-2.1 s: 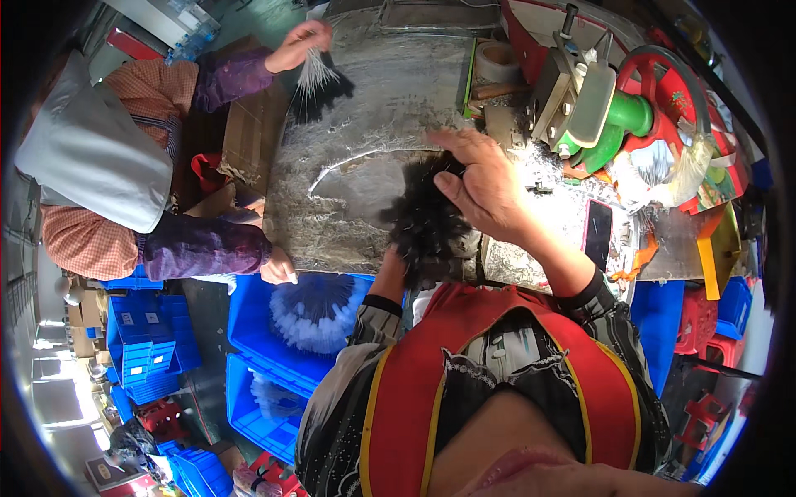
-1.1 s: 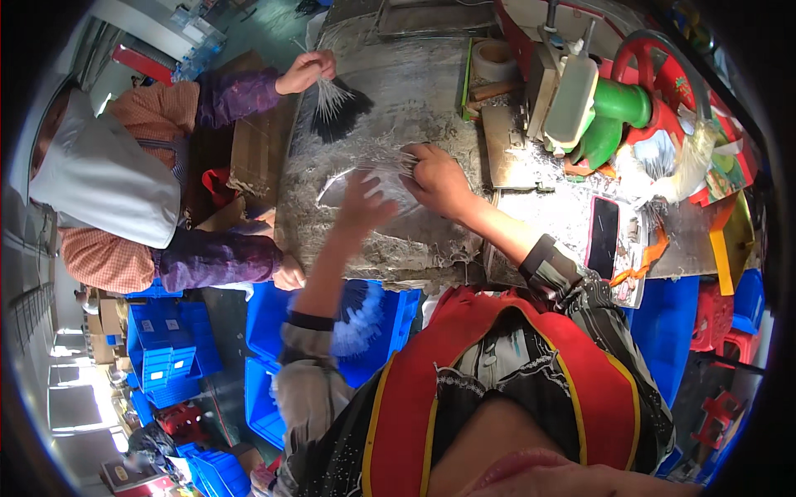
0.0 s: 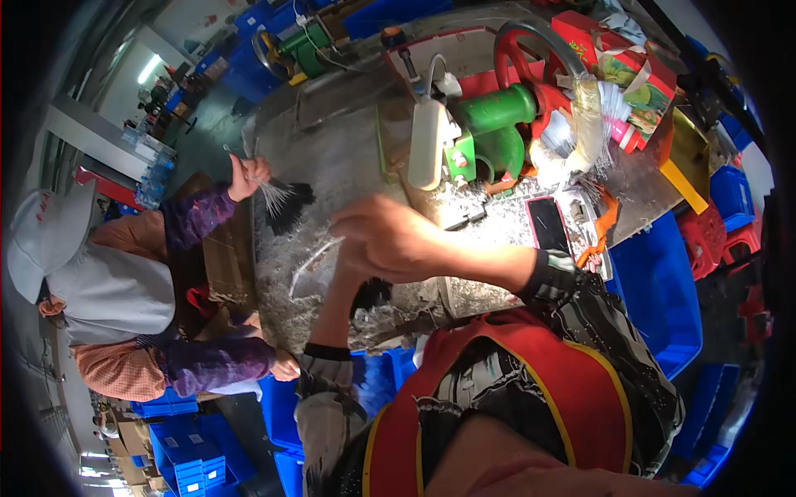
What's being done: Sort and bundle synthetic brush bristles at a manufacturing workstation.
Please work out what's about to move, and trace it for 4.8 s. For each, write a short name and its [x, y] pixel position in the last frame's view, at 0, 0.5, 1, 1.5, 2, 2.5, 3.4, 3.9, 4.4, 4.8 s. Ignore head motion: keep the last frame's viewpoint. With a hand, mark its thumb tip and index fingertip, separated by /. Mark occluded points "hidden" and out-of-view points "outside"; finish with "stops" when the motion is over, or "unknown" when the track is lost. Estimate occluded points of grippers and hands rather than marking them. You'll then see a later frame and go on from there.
bundle of black wire-stem brushes: [369, 286] [359, 258] [404, 247] [414, 236] [415, 235] [416, 229] stops
press handwheel with cloth-wrapped lever: [585, 99] [585, 99] [590, 95] [573, 83] [578, 86] [586, 93] [590, 100] [578, 86] [579, 82] [599, 101]
left hand: [394, 248]/[388, 220] [376, 239]/[374, 226] [385, 223]/[388, 210] [402, 211]/[400, 198] [401, 207]/[398, 196] [402, 203]/[399, 192] [403, 201]/[399, 192] [404, 205]/[403, 198] [405, 202]/[401, 195] [404, 200]/[402, 191]
right hand: [366, 256]/[368, 243] [575, 184]/[584, 177] [568, 153]/[566, 159] [574, 125]/[586, 142] [575, 126]/[588, 145] [575, 137]/[584, 157] [575, 144]/[581, 159] [575, 127]/[587, 148] [577, 122]/[594, 144] [575, 151]/[576, 157]

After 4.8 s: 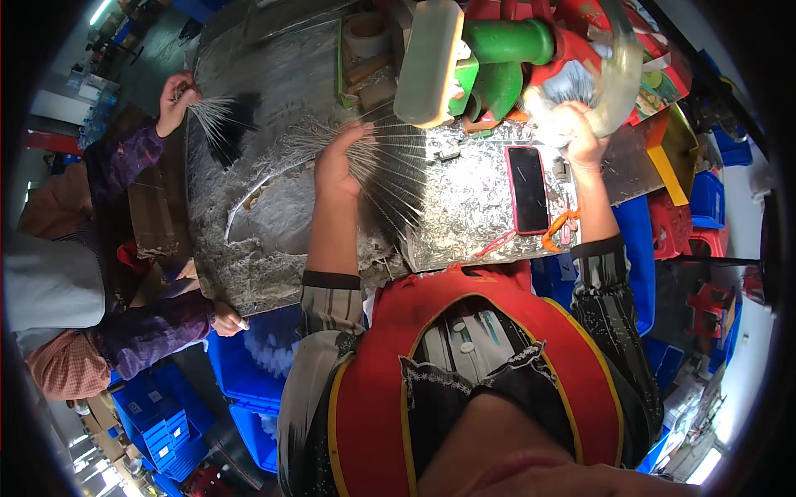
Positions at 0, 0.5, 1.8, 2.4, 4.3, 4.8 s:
press handwheel with cloth-wrapped lever: [622, 67] [611, 41] [607, 44] [611, 48] [611, 51] [618, 63]
right hand: [571, 105]/[571, 112] [585, 80]/[599, 106] [585, 88]/[591, 109] [581, 87]/[591, 112] [576, 89]/[585, 114] [570, 102]/[576, 123]

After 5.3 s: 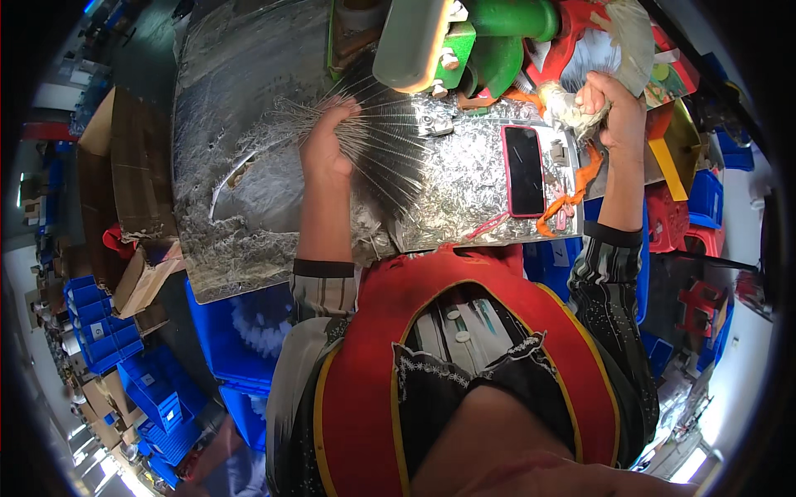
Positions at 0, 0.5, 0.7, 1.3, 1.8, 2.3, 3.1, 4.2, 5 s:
press handwheel with cloth-wrapped lever: [629, 35] [631, 55] [631, 43] [631, 32] [631, 39] [630, 27] [630, 53] [627, 43] [630, 33]
left hand: [347, 108]/[342, 97] [349, 109]/[352, 101] [349, 116]/[353, 105] [344, 114]/[347, 100] [343, 112]/[346, 100] [349, 106]/[345, 93] [341, 117]/[347, 110] [353, 118]/[359, 104] [344, 118]/[346, 105]
right hand: [595, 70]/[604, 100] [572, 87]/[572, 96] [584, 80]/[589, 102] [597, 66]/[611, 95] [585, 82]/[589, 102] [600, 61]/[617, 94] [579, 86]/[580, 107] [584, 77]/[587, 97] [592, 69]/[602, 98]

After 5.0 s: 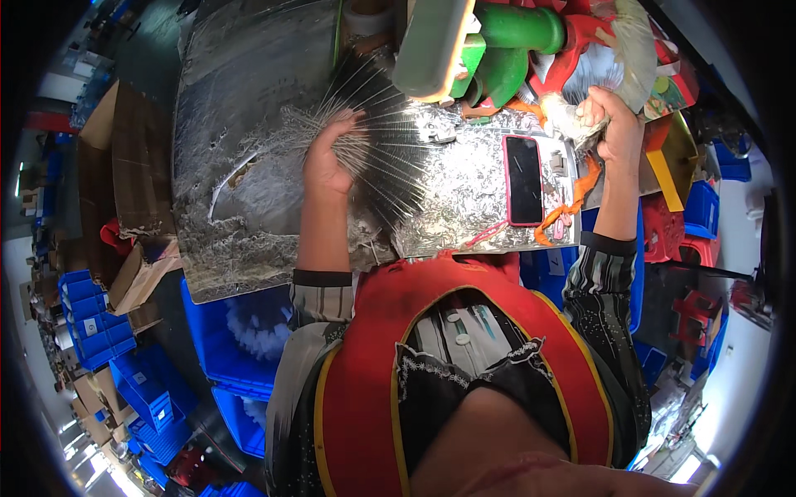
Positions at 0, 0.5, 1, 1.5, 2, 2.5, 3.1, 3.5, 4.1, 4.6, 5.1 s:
bundle of black wire-stem brushes: [367, 139] [371, 135] [370, 134] [372, 132] [375, 135] [384, 133] [384, 135] [375, 141] [368, 134] stops
press handwheel with cloth-wrapped lever: [634, 47] [635, 43] [632, 47] [638, 67] [636, 46] [637, 49] [636, 57] [633, 49] [635, 51] [632, 65] [635, 43]
left hand: [348, 122]/[351, 109] [351, 117]/[355, 106] [348, 114]/[351, 101] [353, 110]/[354, 97] [360, 103]/[360, 100] [373, 98]/[367, 95] [371, 96]/[363, 94] [358, 112]/[361, 109] [349, 105]/[353, 104] [346, 108]/[347, 106] [340, 107]/[346, 104]
right hand: [595, 82]/[604, 111] [596, 83]/[605, 104] [595, 83]/[605, 112] [586, 98]/[585, 117] [599, 82]/[610, 112] [600, 86]/[609, 115] [585, 92]/[587, 113] [595, 85]/[604, 110] [595, 86]/[602, 112] [580, 98]/[581, 114] [600, 78]/[611, 107]

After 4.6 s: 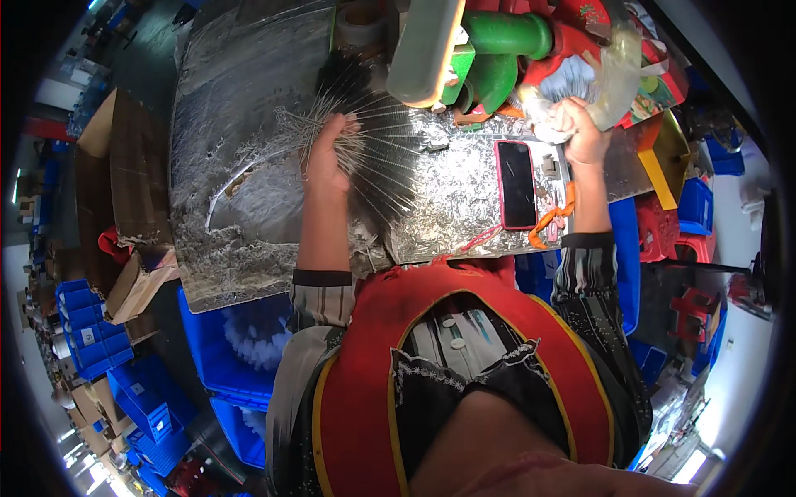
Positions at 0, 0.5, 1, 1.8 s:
press handwheel with cloth-wrapped lever: [619, 65] [621, 42] [618, 49] [622, 66]
right hand: [569, 99]/[571, 115] [588, 79]/[599, 106] [577, 89]/[583, 111] [566, 100]/[566, 114]

